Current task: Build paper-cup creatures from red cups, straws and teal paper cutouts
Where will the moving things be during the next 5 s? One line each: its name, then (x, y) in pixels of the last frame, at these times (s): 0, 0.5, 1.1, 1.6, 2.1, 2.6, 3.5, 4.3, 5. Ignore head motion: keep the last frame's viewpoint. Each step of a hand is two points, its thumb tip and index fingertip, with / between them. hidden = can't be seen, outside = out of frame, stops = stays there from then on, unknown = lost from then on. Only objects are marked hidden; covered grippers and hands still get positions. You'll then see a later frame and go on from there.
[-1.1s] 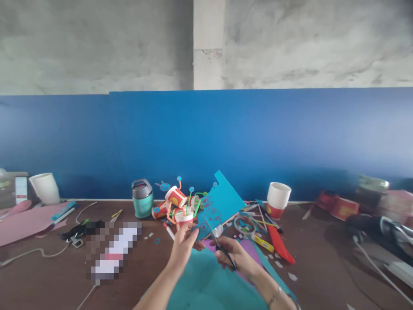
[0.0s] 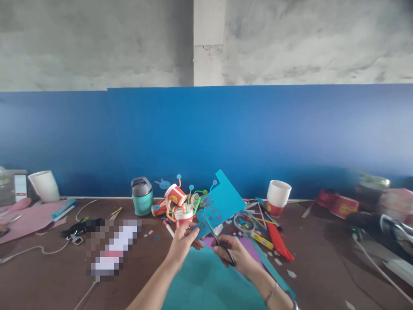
teal paper sheet with red drawings: (221, 201) (222, 205) (226, 210) (228, 226) stops
left hand: (201, 228)/(199, 228) (201, 228)/(199, 228) (201, 230)/(199, 231) (203, 233)/(201, 233) (212, 246)/(209, 244) (207, 233)/(203, 238) (204, 231)/(199, 236) (204, 233)/(200, 238) (204, 238)/(199, 240)
right hand: (212, 248)/(212, 249) (213, 248)/(213, 249) (215, 251)/(216, 254) (218, 249)/(220, 253) (212, 243)/(216, 237) (210, 243)/(213, 241) (209, 255)/(210, 255) stops

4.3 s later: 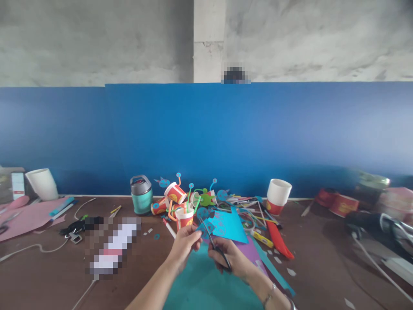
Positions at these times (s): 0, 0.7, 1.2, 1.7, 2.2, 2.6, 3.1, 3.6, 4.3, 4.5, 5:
right hand: (206, 252)/(211, 254) (208, 252)/(212, 255) (210, 243)/(213, 245) (204, 249)/(205, 251) (203, 252)/(206, 252) (204, 249)/(205, 252) (204, 250)/(207, 254) (204, 250)/(210, 255) (203, 252)/(206, 253) (203, 252)/(207, 254) (203, 252)/(211, 255)

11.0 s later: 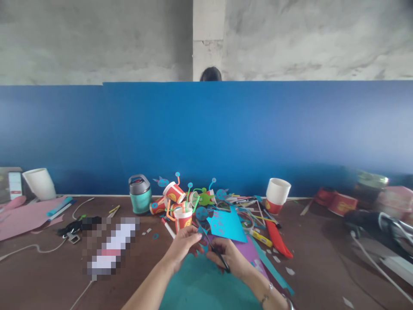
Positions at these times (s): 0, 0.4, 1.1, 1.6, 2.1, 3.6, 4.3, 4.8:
black-handled scissors: (212, 248) (212, 248) (212, 249) (213, 249) (213, 248) (215, 251) (221, 245) (221, 245)
round teal paper cutout: (201, 232) (202, 234) (201, 235) (202, 234) (202, 234) (200, 243) (200, 268) (200, 268)
left hand: (204, 235)/(199, 237) (205, 237)/(199, 239) (205, 237)/(199, 240) (205, 237)/(199, 240) (204, 235)/(200, 238) (202, 240)/(196, 245) (198, 246)/(202, 242) (206, 261)/(206, 255)
right hand: (204, 254)/(210, 257) (203, 257)/(208, 257) (203, 257)/(209, 258) (204, 256)/(210, 257) (204, 255)/(210, 257) (206, 257)/(213, 258) (209, 245)/(215, 248) (209, 245)/(215, 248)

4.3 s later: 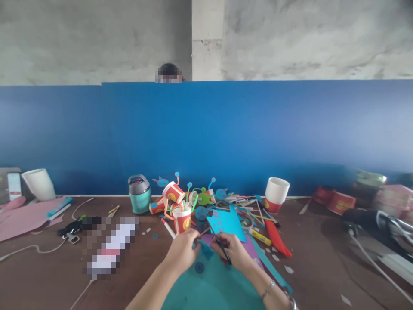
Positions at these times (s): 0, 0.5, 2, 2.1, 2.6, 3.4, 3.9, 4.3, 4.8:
small teal paper piece: (207, 251) (207, 251) hidden hidden (208, 231) stops
left hand: (198, 245)/(202, 241) (205, 261)/(205, 254) (196, 236)/(196, 234) (195, 235)/(197, 236) (205, 228)/(205, 236) (209, 232)/(206, 244) (210, 233)/(207, 245) (210, 233)/(205, 246) (210, 233)/(204, 247)

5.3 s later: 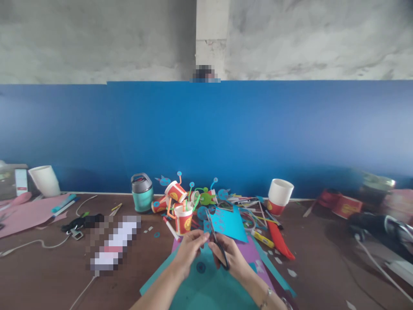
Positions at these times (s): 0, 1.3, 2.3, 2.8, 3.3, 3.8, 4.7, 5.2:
small teal paper piece: (207, 228) (205, 230) (204, 229) (203, 230) (201, 231) (201, 231) (200, 231) (198, 228)
left hand: (211, 233)/(206, 244) (206, 230)/(203, 239) (206, 228)/(204, 240) (207, 230)/(203, 239) (205, 230)/(201, 237) stops
right hand: (208, 246)/(211, 252) (205, 248)/(213, 255) (203, 249)/(211, 253) (203, 250)/(210, 253) (203, 250)/(212, 254) stops

